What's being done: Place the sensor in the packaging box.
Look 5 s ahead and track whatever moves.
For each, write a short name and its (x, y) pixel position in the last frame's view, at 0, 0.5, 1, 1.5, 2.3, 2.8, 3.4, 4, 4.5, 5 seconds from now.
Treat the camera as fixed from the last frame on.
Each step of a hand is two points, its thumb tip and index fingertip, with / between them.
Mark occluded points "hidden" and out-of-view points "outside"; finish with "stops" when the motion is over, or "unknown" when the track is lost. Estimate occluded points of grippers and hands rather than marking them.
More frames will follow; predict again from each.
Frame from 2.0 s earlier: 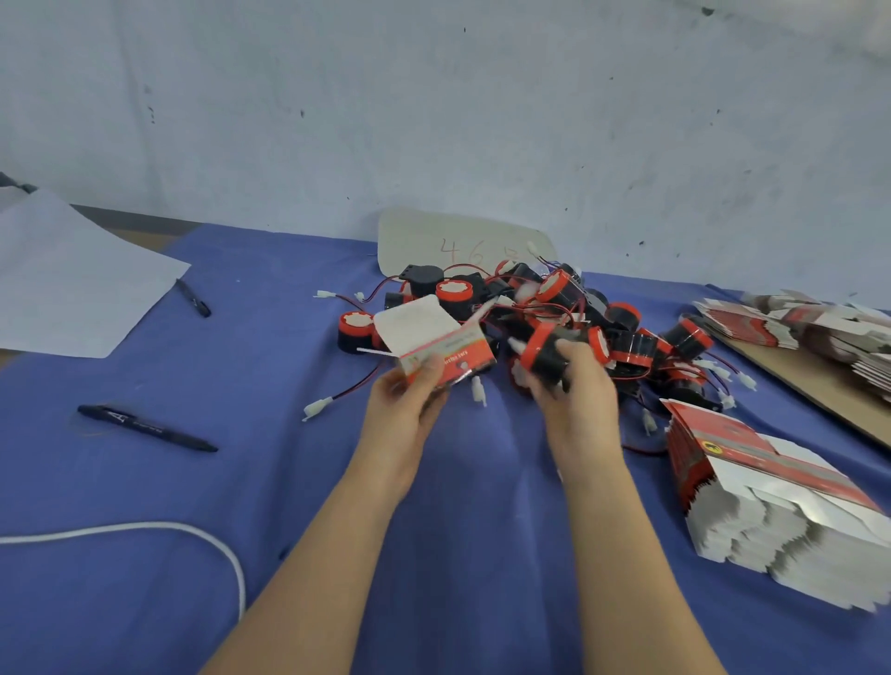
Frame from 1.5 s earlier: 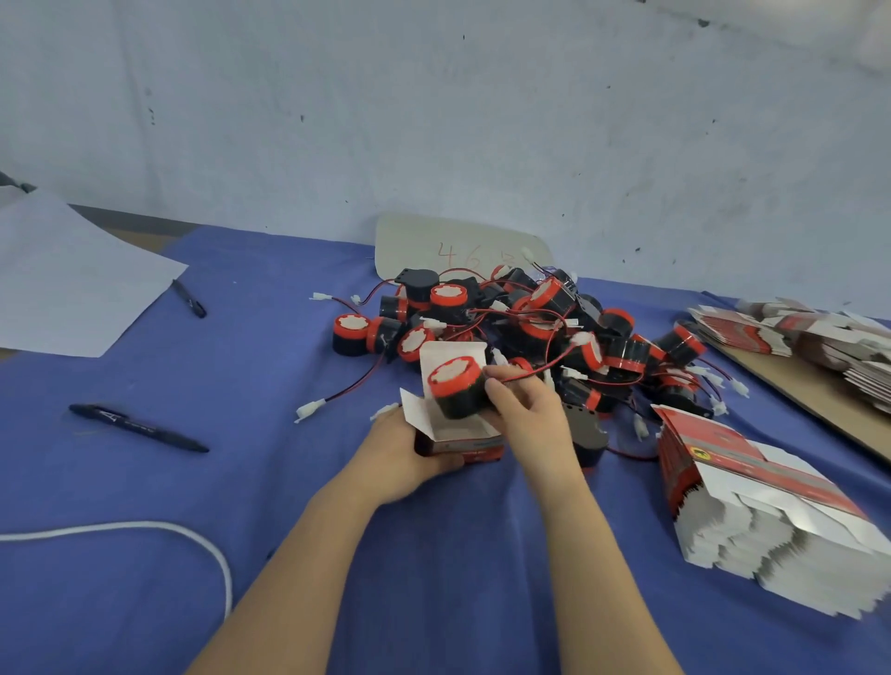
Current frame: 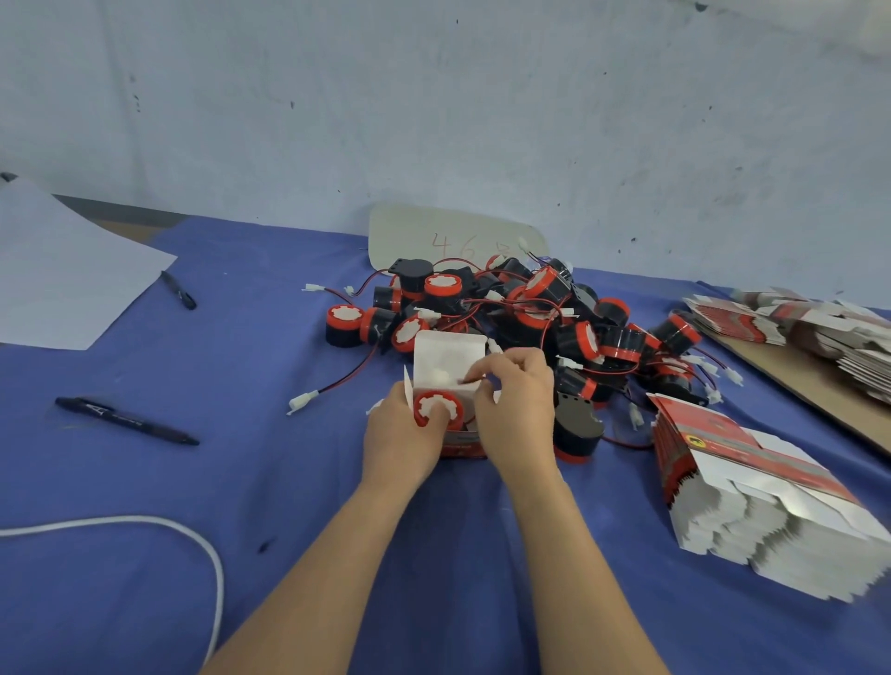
right hand: (491, 381)/(468, 375) (475, 396)/(486, 381) (479, 385)/(467, 387) (467, 388)/(480, 358) (490, 349)/(556, 321) (461, 373)/(456, 383) (525, 336)/(501, 366) (507, 369)/(515, 389) (493, 349)/(479, 372) (504, 363)/(493, 351)

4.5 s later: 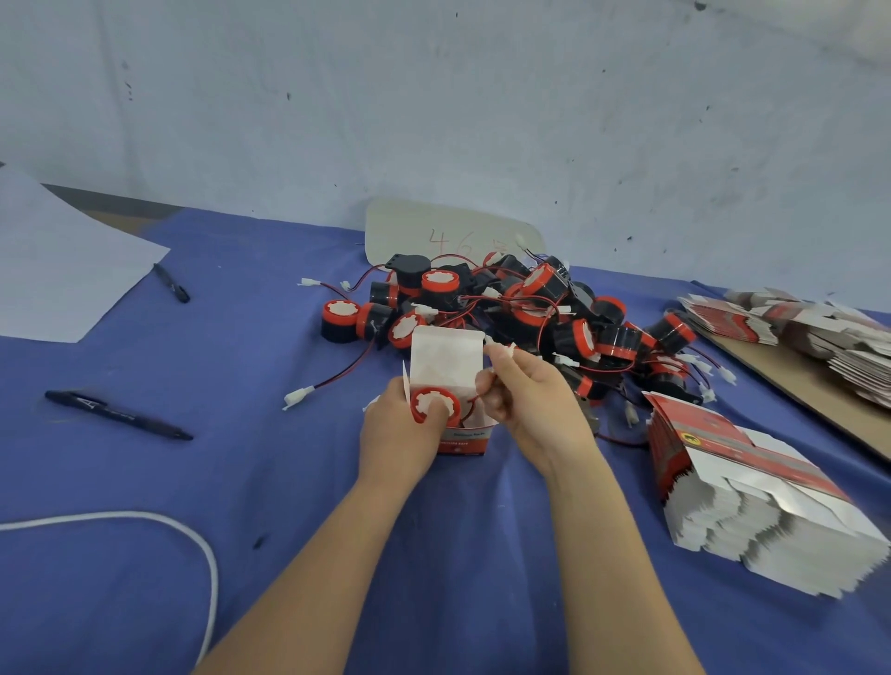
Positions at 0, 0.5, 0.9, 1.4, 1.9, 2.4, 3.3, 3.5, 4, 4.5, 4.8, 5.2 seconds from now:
black and red wired sensor: (434, 406) (435, 405) (435, 405) (435, 405) (437, 406) (435, 406) (438, 406) (436, 406) (437, 408) (447, 409) stops
left hand: (433, 392)/(421, 381) (433, 389)/(417, 379) (435, 392)/(422, 387) (435, 392)/(421, 382) (438, 392)/(422, 383) (436, 392)/(421, 383) (435, 390)/(417, 379) (436, 390)/(417, 379) (437, 394)/(421, 382) (458, 393)/(464, 410) (439, 401)/(419, 352) (436, 399)/(422, 365)
right hand: (491, 345)/(476, 368) (501, 360)/(491, 348) (508, 386)/(482, 379) (480, 394)/(461, 403) (468, 399)/(469, 389) (488, 401)/(462, 405) (475, 386)/(466, 385) (474, 389)/(449, 392) (469, 403)/(456, 400) (478, 407)/(453, 400) (495, 363)/(498, 337) (465, 397)/(494, 377)

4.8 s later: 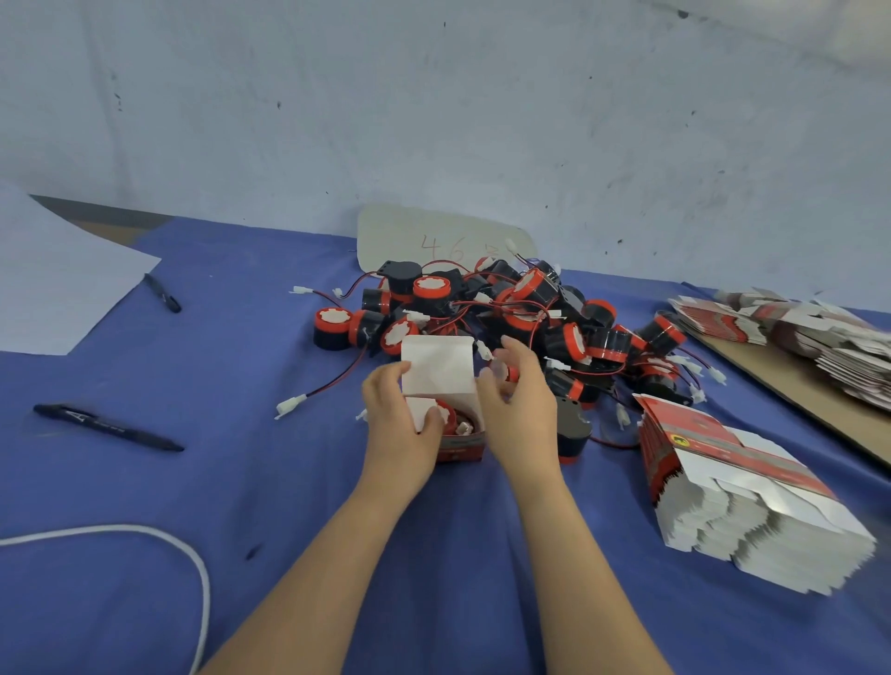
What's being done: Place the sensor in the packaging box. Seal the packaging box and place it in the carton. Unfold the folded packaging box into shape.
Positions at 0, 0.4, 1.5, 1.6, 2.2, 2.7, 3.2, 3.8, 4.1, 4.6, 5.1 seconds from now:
red and white packaging box: (454, 429) (446, 428) (445, 426) (445, 425) (436, 419) (432, 419) (469, 364) hidden hidden hidden hidden
red and white packaging box: (738, 457) (738, 457) (738, 457) (738, 457) (738, 457) (738, 457) (738, 457) (738, 457) (738, 457) (729, 450) (745, 417)
bunch of flat folded boxes: hidden hidden hidden hidden hidden hidden hidden hidden hidden (750, 461) (776, 430)
left hand: (432, 407)/(411, 359) (429, 405)/(414, 371) (430, 402)/(443, 386) (426, 401)/(442, 393) (426, 398)/(394, 360) (418, 411)/(397, 375) (447, 351)/(432, 319) outside (880, 411)/(834, 372) (687, 466)/(698, 464) (692, 419)/(701, 421)
right hand: (486, 368)/(489, 343) (458, 402)/(486, 382) (460, 401)/(448, 384) (458, 401)/(442, 389) (455, 408)/(457, 379) (456, 414)/(445, 397) (486, 362)/(503, 327) unknown

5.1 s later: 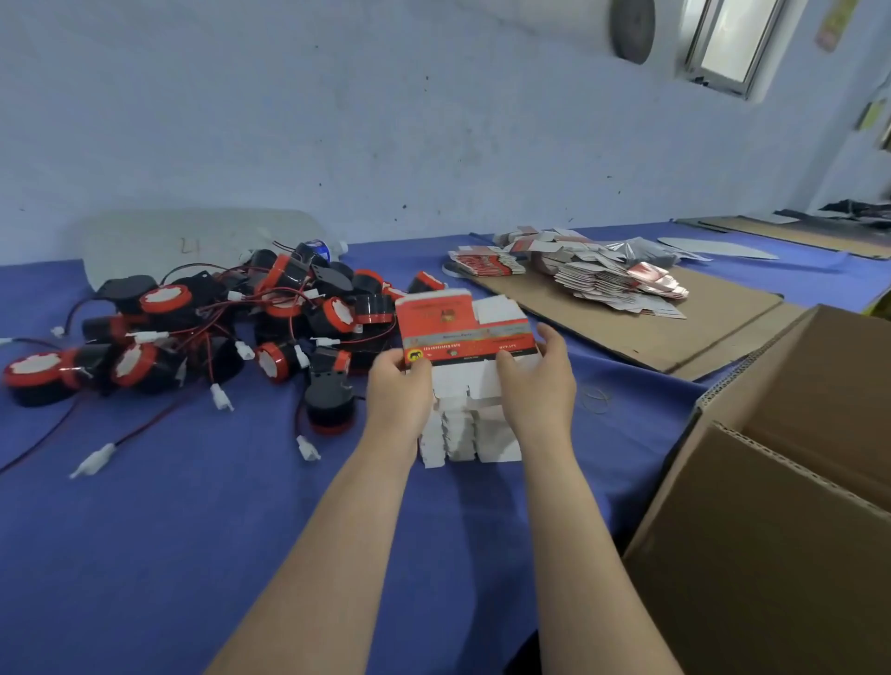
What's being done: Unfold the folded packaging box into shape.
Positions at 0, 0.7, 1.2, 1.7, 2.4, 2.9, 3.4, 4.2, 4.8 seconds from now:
red and white packaging box: (466, 342) (422, 298) (446, 366) (438, 370) (178, 341) (111, 399) (119, 405) (152, 417) (165, 414)
bunch of flat folded boxes: (469, 348) (422, 304) (446, 371) (438, 375) (450, 379) stops
left hand: (418, 358)/(430, 357) (399, 307)/(393, 278) (412, 353)/(392, 367) (392, 352)/(375, 357) (94, 296)/(107, 295) (57, 378)/outside (48, 377)/(30, 392) (52, 381)/(111, 353) (102, 386)/(104, 366)
right hand: (505, 344)/(539, 320) (493, 297)/(515, 312) (477, 361)/(517, 366) (474, 368)/(518, 348) (247, 295)/(238, 288) (170, 369)/(180, 327) (157, 379)/(169, 334) (161, 375)/(156, 350) (193, 382)/(169, 373)

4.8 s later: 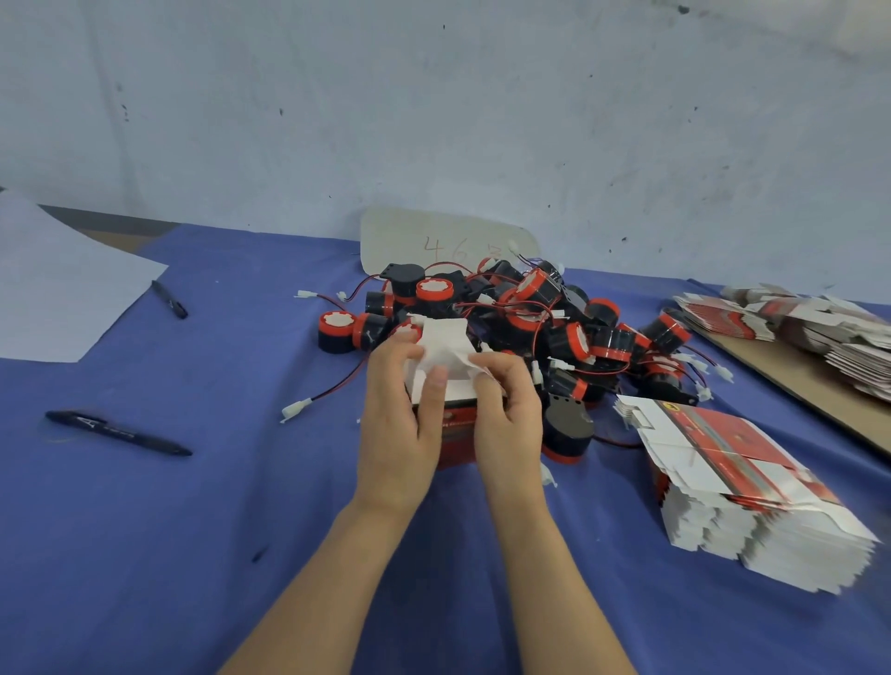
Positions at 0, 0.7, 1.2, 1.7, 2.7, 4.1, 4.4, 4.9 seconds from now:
red and white packaging box: (451, 397) (477, 399) (437, 402) (432, 437) (474, 381) (450, 423) (458, 409) (419, 389)
left hand: (436, 361)/(431, 342) (476, 377)/(440, 338) (437, 363)/(432, 339) (435, 388)/(447, 375) (450, 378)/(460, 351) (394, 397)/(412, 387) (445, 378)/(419, 352) (360, 335)/(393, 367)
right hand: (477, 374)/(467, 361) (539, 346)/(523, 414) (488, 356)/(464, 359) (458, 410)/(437, 411) (473, 373)/(474, 365) (491, 414)/(487, 401) (489, 417)/(499, 377) (478, 354)/(447, 373)

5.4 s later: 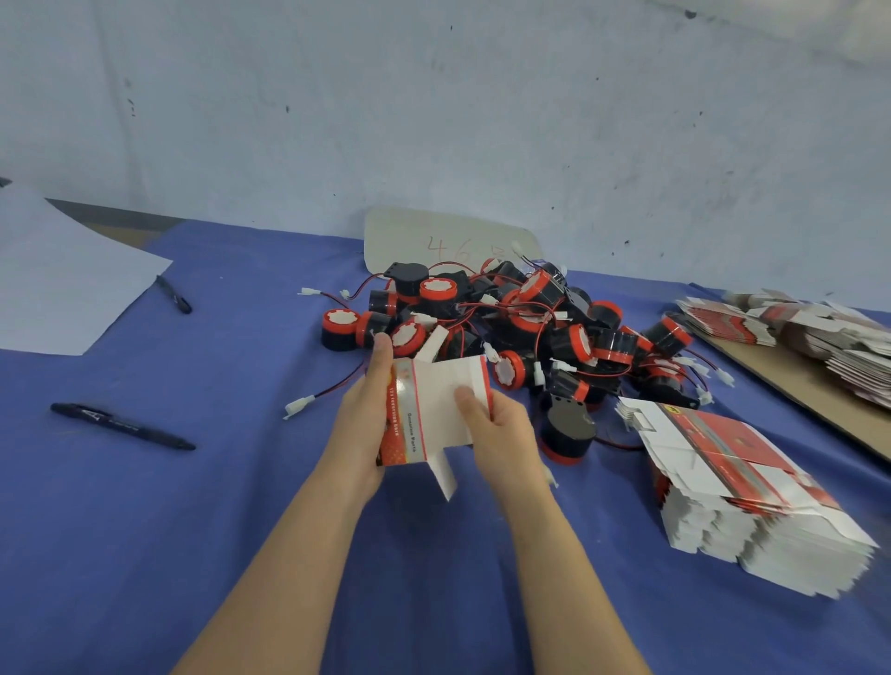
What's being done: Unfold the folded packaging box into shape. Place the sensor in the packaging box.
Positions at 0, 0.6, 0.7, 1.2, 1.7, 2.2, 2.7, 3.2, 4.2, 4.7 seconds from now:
red and white packaging box: (425, 411) (430, 413) (428, 408) (453, 393) (445, 419) (459, 429) (429, 426) (422, 434) (446, 440) (455, 440)
black and red wired sensor: (568, 431) (568, 431) (568, 431) (569, 430) (569, 429) (512, 356) (451, 398) (436, 409) (437, 416) (437, 420)
left hand: (381, 334)/(426, 358) (394, 334)/(446, 345) (377, 333)/(436, 344) (455, 382)/(435, 380) (458, 448)/(443, 408) (476, 457)/(453, 412) (467, 452)/(451, 412) (463, 453)/(460, 404) (453, 406)/(455, 407) (442, 408)/(425, 398)
right hand: (459, 384)/(454, 413) (459, 396)/(448, 421) (485, 385)/(473, 407) (573, 386)/(564, 374) (543, 421)/(560, 395) (521, 339)/(553, 349) (426, 392)/(459, 380) (427, 412)/(439, 372) (464, 387)/(475, 370) (516, 370)/(504, 367)

